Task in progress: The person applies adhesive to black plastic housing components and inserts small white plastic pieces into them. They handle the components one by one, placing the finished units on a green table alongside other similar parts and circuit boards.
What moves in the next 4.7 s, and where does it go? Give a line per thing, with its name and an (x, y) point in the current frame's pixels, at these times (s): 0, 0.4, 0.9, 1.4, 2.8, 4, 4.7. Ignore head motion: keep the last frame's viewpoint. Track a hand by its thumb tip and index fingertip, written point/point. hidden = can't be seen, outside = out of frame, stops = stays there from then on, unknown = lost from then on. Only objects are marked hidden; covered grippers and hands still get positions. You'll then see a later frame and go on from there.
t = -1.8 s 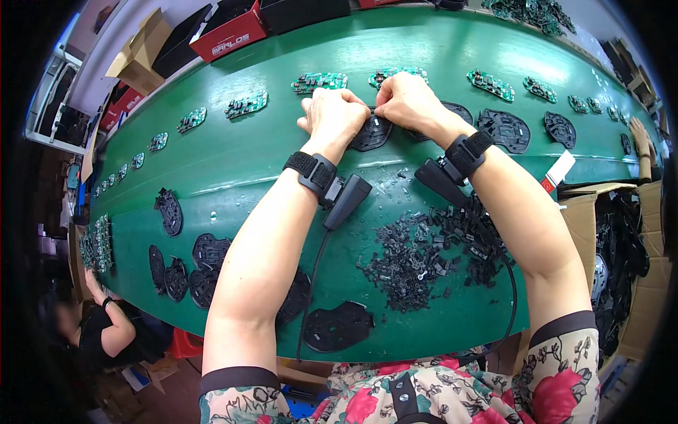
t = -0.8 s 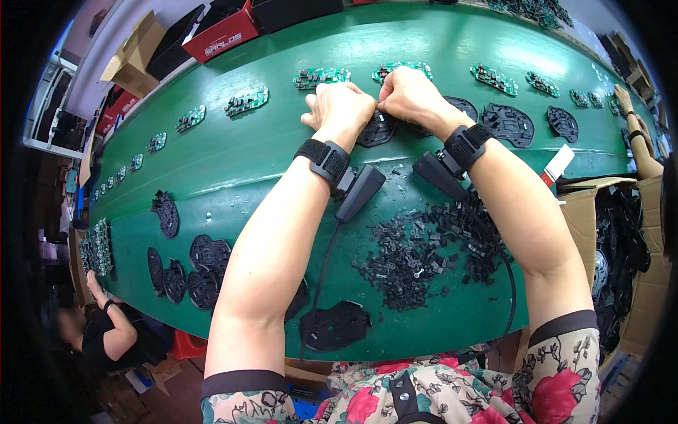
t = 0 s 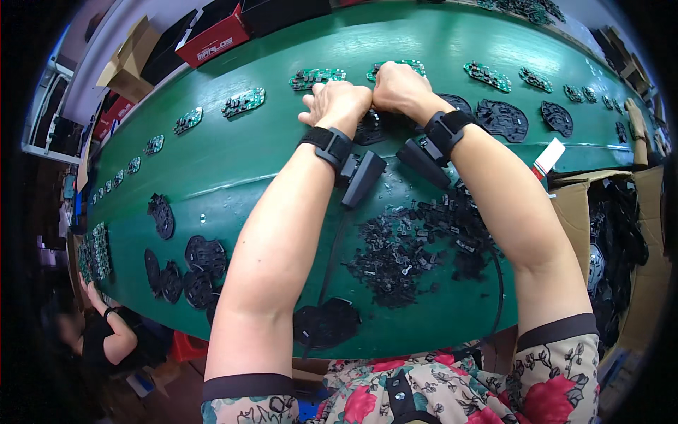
black plastic mouse housing: (326, 323) (326, 323) (326, 323) (329, 313) (312, 134) (300, 138) (300, 138)
left hand: (360, 98)/(347, 95) (304, 125)/(299, 120) (344, 343)/(331, 299) (344, 322)/(333, 285) (299, 113)/(267, 121) (286, 211)/(277, 195) (310, 115)/(314, 113)
right hand: (380, 97)/(383, 89) (440, 120)/(438, 114) (460, 174)/(459, 170) (432, 140)/(427, 138) (389, 96)/(388, 96) (352, 199)/(343, 195) (316, 106)/(314, 108)

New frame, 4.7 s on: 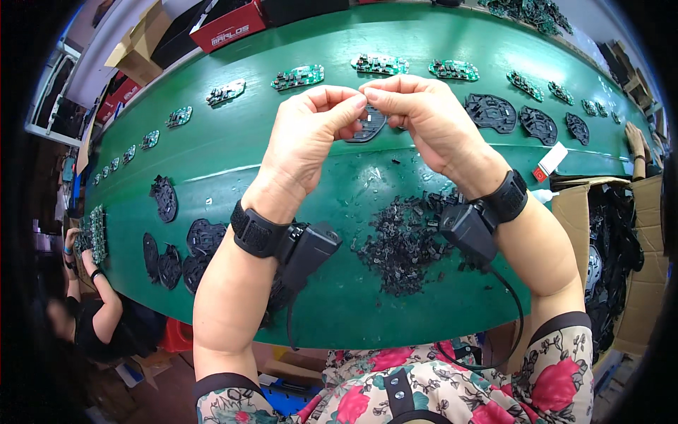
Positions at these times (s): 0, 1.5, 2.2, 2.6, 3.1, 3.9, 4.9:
black plastic mouse housing: (297, 282) (297, 282) (297, 282) (297, 282) (277, 241) (287, 178) (312, 117)
left hand: (362, 100)/(363, 100) (361, 104)/(355, 95) (263, 278)/(242, 240) (274, 286)/(251, 249) (289, 236)/(269, 204) (276, 162)/(253, 165) (378, 108)/(377, 102)
right hand: (371, 92)/(365, 94) (379, 107)/(380, 97) (429, 186)/(434, 175) (415, 190)/(420, 186) (417, 156)/(419, 155) (380, 104)/(387, 97) (389, 110)/(395, 101)

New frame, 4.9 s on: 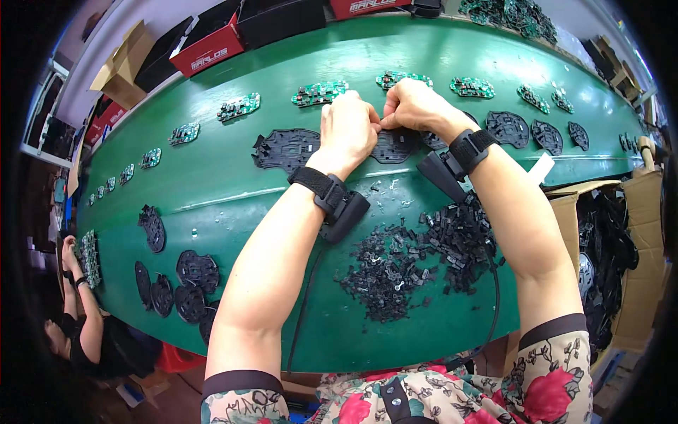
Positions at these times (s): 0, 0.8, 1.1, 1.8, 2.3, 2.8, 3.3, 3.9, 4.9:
left hand: (373, 128)/(372, 121) (335, 126)/(328, 122) (318, 123)/(313, 123) (321, 135)/(318, 133) (331, 134)/(326, 130) (331, 134)/(328, 130) (334, 134)/(330, 128) (343, 127)/(335, 122) (232, 332)/(207, 321)
right hand: (384, 129)/(390, 119) (341, 123)/(350, 122) (326, 116)/(328, 118) (346, 137)/(349, 136) (354, 151)/(353, 152) (357, 150)/(356, 150) (356, 142)/(359, 141) (391, 132)/(393, 128) (411, 211)/(409, 206)

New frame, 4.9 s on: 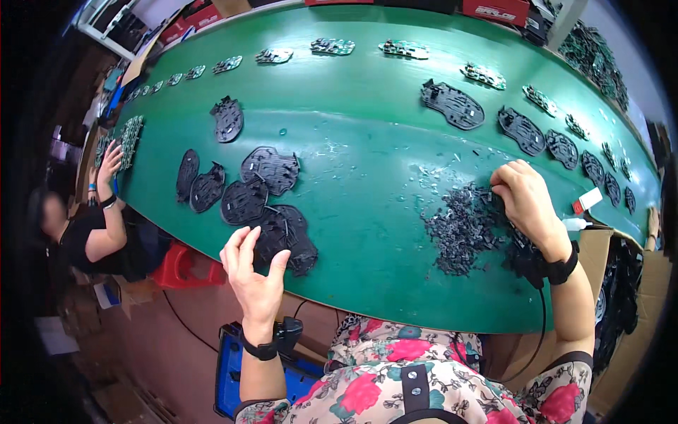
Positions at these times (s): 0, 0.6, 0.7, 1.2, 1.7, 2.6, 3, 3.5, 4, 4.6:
black plastic mouse housing: (269, 235) (269, 235) (272, 236) (265, 237) (249, 202) (396, 92) (402, 89) (416, 84) stops
left hand: (281, 253)/(259, 232) (270, 229)/(276, 204) (273, 236)/(281, 209) (267, 231)/(273, 204) (227, 162)/(218, 124) (382, 81)/(355, 82) (385, 86)/(362, 72) (412, 213)/(405, 199) (405, 206)/(397, 202) (358, 202)/(354, 196)
right hand: (500, 190)/(501, 184) (516, 177)/(518, 173) (507, 182)/(511, 178) (490, 179)/(493, 175) (478, 101)/(474, 96) (473, 106)/(475, 91) (474, 105)/(474, 93) (483, 106)/(479, 95) (454, 138)/(451, 127) (400, 195)/(393, 189)

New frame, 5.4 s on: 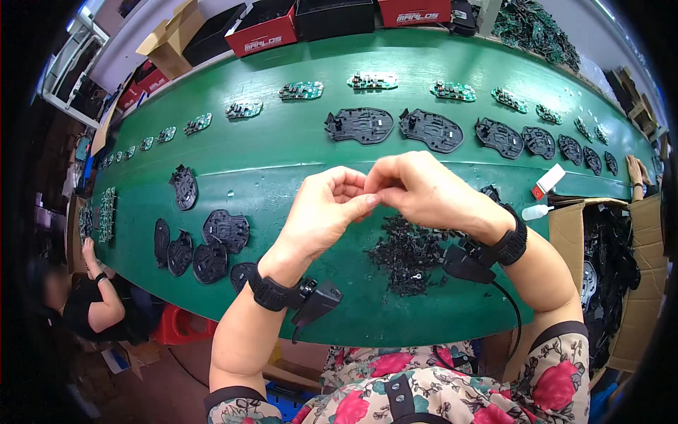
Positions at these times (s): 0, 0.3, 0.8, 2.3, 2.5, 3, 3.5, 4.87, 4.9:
black plastic mouse housing: (246, 279) (246, 279) (246, 279) (246, 279) (246, 279) (246, 279) (239, 283) (299, 160) (305, 154)
left hand: (378, 197)/(374, 185) (379, 162)/(377, 162) (373, 112)/(365, 108) (342, 88)/(335, 87) (254, 200)/(254, 197) (250, 303)/(219, 285) (277, 292)/(239, 265) (300, 184)/(286, 152) (304, 176)/(291, 144)
right hand: (380, 197)/(374, 194) (386, 157)/(385, 150) (391, 104)/(395, 103) (402, 96)/(404, 92) (436, 147)/(436, 143) (439, 195)/(442, 189) (442, 180)/(442, 171) (405, 108)/(396, 102) (403, 107)/(394, 102)

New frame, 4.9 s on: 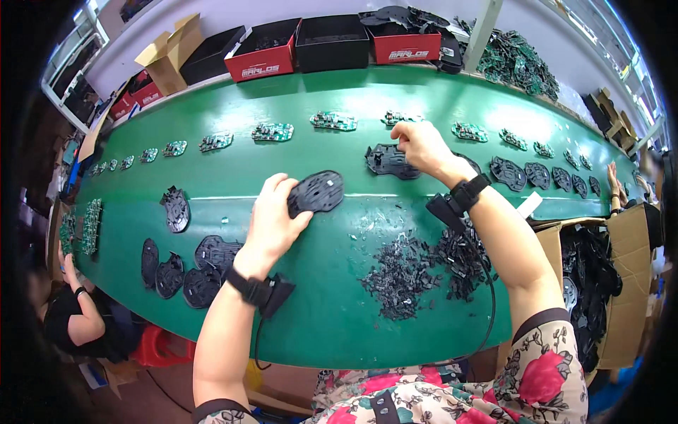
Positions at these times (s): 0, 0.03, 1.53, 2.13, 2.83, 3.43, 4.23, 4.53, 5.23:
black plastic mouse housing: (312, 194) (318, 188) (365, 162) stops
left hand: (307, 218)/(295, 185) (310, 209)/(300, 177) (362, 220)/(364, 201) (375, 246)/(378, 237) (387, 242)/(384, 237) (386, 233)/(380, 229) (372, 184)/(371, 182) (375, 158)/(372, 156) (376, 154)/(371, 151)
right hand: (408, 147)/(399, 141) (405, 146)/(397, 141) (414, 150)/(411, 147) (418, 152)/(418, 149) (441, 215)/(444, 212) (406, 231)/(404, 223) (381, 183)/(383, 181) (382, 157)/(380, 161) (392, 149)/(391, 148)

